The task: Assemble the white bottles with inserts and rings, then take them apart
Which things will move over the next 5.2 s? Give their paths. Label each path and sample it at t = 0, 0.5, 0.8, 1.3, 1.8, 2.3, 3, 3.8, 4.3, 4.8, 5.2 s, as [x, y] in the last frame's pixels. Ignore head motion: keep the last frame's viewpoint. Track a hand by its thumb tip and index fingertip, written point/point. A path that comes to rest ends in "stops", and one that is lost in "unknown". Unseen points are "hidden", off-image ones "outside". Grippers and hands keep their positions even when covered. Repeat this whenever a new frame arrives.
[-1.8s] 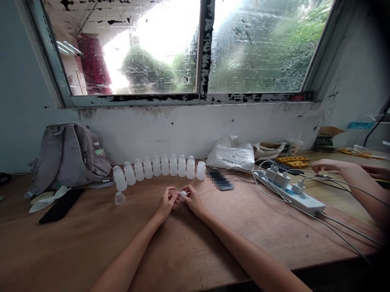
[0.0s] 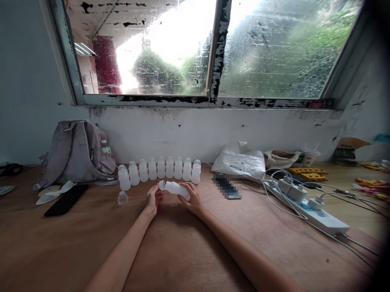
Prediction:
white baby bottle: [177, 190] [177, 193] [177, 192] [176, 193] [174, 193] [180, 195] [181, 193] [182, 197] [173, 201] [171, 207] [172, 205]
white screw ring with insert: [162, 186] [164, 188] [165, 188] [163, 188] [163, 191] [167, 191] [168, 189] [170, 192] [162, 199] [164, 197] [166, 195]
left hand: [159, 185]/[160, 186] [161, 185]/[161, 187] [161, 187]/[158, 184] [160, 186]/[159, 183] [161, 185]/[162, 190] [164, 187]/[162, 184] [166, 188]/[167, 188] [169, 188]/[169, 185] [164, 188]/[164, 190] unknown
right hand: [179, 195]/[179, 185] [178, 197]/[177, 186] [178, 197]/[177, 186] [177, 197]/[176, 186] [180, 197]/[175, 190] [181, 195]/[180, 191] [183, 192]/[183, 190] [184, 187]/[181, 196] [173, 205]/[172, 197] [176, 196]/[176, 205] [176, 195]/[174, 202]

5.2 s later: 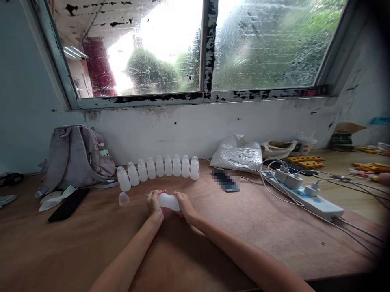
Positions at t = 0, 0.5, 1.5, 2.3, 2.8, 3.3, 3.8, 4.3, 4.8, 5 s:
white baby bottle: [170, 202] [180, 193] [187, 187] [182, 192] [179, 195] [175, 199] [170, 200] [179, 181] [178, 188] [182, 185]
white screw ring with insert: [165, 193] [167, 191] [176, 183] [170, 191] [167, 194] [164, 198] [160, 198] [175, 172] [176, 177] [181, 175]
clear dome cap: [124, 199] [124, 199] [156, 192] [163, 190] [164, 193] [161, 197] [157, 196] [173, 168] [175, 172] [180, 170]
left hand: [161, 192]/[160, 194] [164, 191]/[162, 187] [150, 182]/[156, 185] [161, 186]/[161, 185] [163, 188]/[164, 190] [156, 193]/[158, 195] [154, 191]/[155, 192] [165, 188]/[158, 183] [179, 203]/[182, 192] [179, 204]/[182, 193]
right hand: [175, 192]/[174, 199] [183, 183]/[182, 190] [191, 180]/[188, 184] [185, 184]/[186, 190] [183, 187]/[185, 193] [180, 191]/[183, 198] [175, 196]/[176, 200] [181, 184]/[182, 181] [180, 192]/[178, 189] [182, 193]/[182, 186]

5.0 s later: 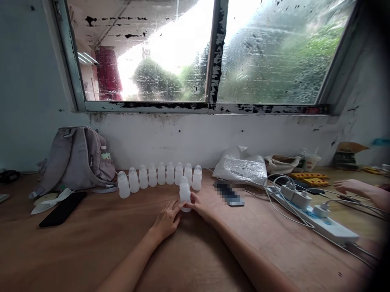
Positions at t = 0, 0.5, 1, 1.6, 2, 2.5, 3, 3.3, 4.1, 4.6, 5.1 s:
white baby bottle: [185, 196] [206, 184] stops
white screw ring with insert: [184, 185] [206, 176] stops
clear dome cap: [184, 180] [206, 173] stops
white baby bottle: [124, 187] [124, 187] [124, 187] [124, 187] [123, 185] [124, 187] [172, 204] [171, 205] [169, 212] [165, 211] [165, 211]
clear dome cap: [121, 174] [121, 174] [121, 174] [121, 174] [121, 175] [123, 176] [187, 198] [184, 199] [184, 202] stops
white screw ring with insert: [122, 178] [122, 178] [122, 178] [122, 178] [122, 178] [124, 180] [181, 199] [181, 200] [180, 205] stops
left hand: [181, 217]/[185, 205] [181, 216]/[182, 210] [180, 217]/[182, 211] [147, 193]/[147, 189] [126, 190]/[112, 187] [130, 189]/[120, 186] [167, 208]/[169, 196] [170, 211]/[171, 199] [171, 210]/[169, 213] [165, 202]/[171, 213] [165, 202]/[172, 211]
right hand: [185, 204]/[184, 197] [201, 192]/[205, 188] [204, 188]/[209, 183] [209, 185]/[214, 181] [196, 193]/[194, 188] [191, 196]/[188, 193] [191, 189]/[185, 200] [187, 190]/[185, 205] stops

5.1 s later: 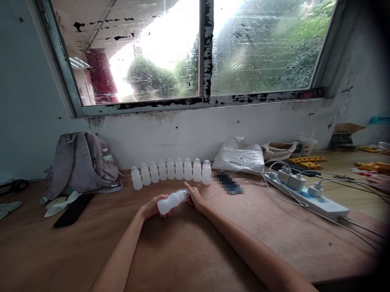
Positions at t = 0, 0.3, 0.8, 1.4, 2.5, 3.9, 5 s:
white baby bottle: [168, 204] [168, 204] [162, 196] [164, 194] [165, 194] [179, 193] [176, 192]
clear dome cap: [184, 195] [184, 195] [187, 185] [178, 193] hidden hidden hidden
white screw ring with insert: [180, 196] [180, 196] [170, 186] [164, 181] [153, 191] [169, 197] [163, 194]
left hand: [168, 195]/[176, 203] [167, 194]/[175, 205] [159, 190]/[169, 198] [161, 191]/[169, 192] [167, 198]/[168, 190] [172, 202]/[169, 192] [163, 198]/[163, 191]
right hand: [186, 183]/[189, 198] [186, 183]/[188, 197] [191, 180]/[188, 188] [181, 194]/[182, 185] [180, 193]/[177, 187] [186, 183]/[185, 192] [181, 188]/[181, 188]

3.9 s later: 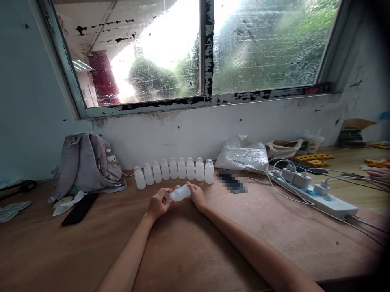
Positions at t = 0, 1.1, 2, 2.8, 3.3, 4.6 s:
white baby bottle: [182, 192] [178, 191] [184, 184] [175, 189] [170, 190] [131, 186]
white screw ring with insert: [172, 196] [166, 193] [164, 192] [171, 199] stops
left hand: [175, 200]/[172, 191] [166, 197]/[166, 190] [161, 187]/[160, 197] [166, 189]/[164, 184] [170, 189]/[162, 180] [136, 191]/[127, 186]
right hand: [189, 182]/[188, 191] [184, 187]/[183, 187] [194, 181]/[190, 185] [184, 189]/[183, 186] [179, 193]/[179, 189] [175, 206]/[169, 201]

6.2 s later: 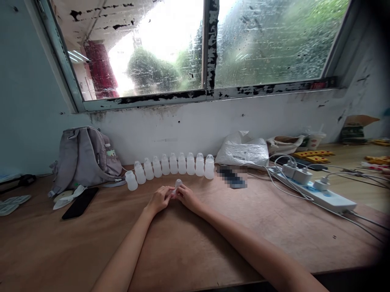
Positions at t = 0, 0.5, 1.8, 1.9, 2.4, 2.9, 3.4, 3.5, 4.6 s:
white screw ring with insert: [173, 193] [171, 192] [154, 186] stops
white baby bottle with cap: [140, 172] [140, 172] [140, 172] [140, 172] [140, 172] [140, 172] [141, 176] [142, 176] [184, 193]
left hand: [172, 195]/[176, 190] [170, 194]/[170, 191] [156, 189]/[154, 186] [156, 189]/[154, 188] [155, 188]/[153, 185] [155, 185]/[155, 180] [144, 165]/[141, 160] [144, 167]/[143, 163] [181, 201]/[177, 193]
right hand: [174, 195]/[176, 196] [177, 193]/[178, 193] [201, 182]/[200, 180] [202, 182]/[200, 180] [202, 182]/[201, 178] [201, 182]/[201, 178] [202, 182]/[202, 177] [202, 182]/[201, 177] [190, 180]/[190, 188]

